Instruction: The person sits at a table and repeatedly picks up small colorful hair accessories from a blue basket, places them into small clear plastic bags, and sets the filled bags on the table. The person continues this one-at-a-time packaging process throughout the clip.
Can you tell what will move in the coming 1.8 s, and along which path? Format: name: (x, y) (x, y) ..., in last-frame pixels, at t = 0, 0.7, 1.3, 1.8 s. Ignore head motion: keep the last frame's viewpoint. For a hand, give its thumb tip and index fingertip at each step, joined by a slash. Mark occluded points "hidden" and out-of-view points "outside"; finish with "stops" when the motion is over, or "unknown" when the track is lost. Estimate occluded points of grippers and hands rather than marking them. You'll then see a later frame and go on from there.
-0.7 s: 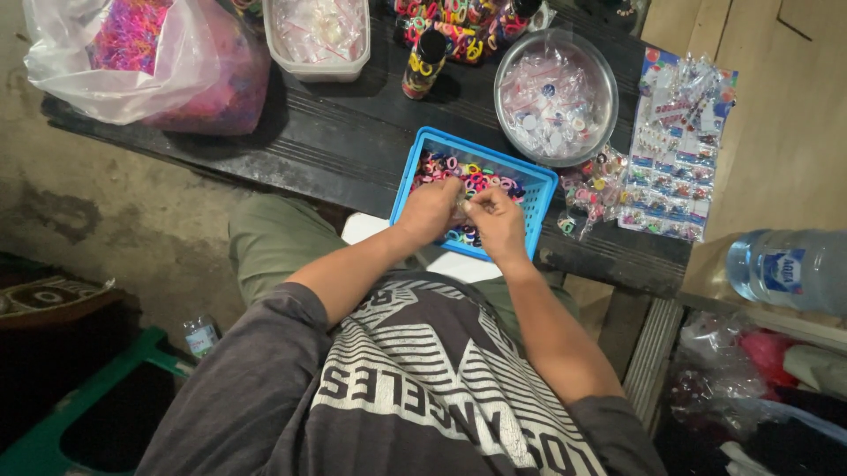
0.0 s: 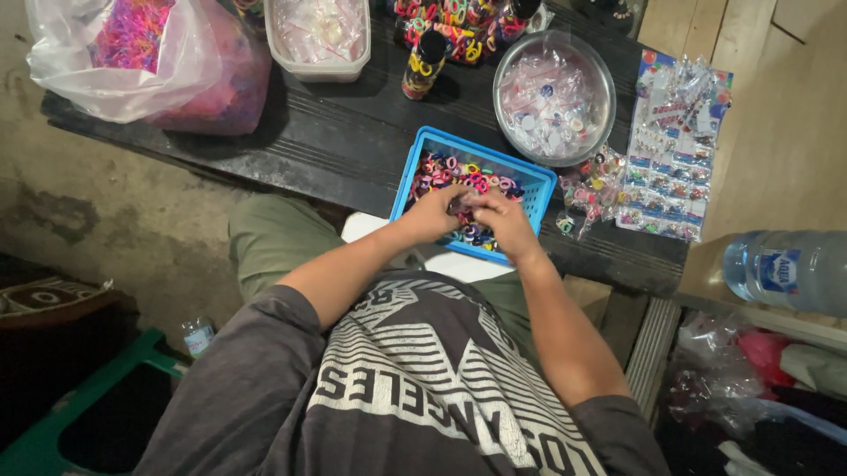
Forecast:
left hand: (465, 221)/(473, 193) (455, 201)/(462, 182) (466, 213)/(465, 184) (455, 213)/(463, 186)
right hand: (471, 213)/(467, 202) (481, 202)/(479, 192) (481, 206)/(485, 199) (480, 211)/(481, 202)

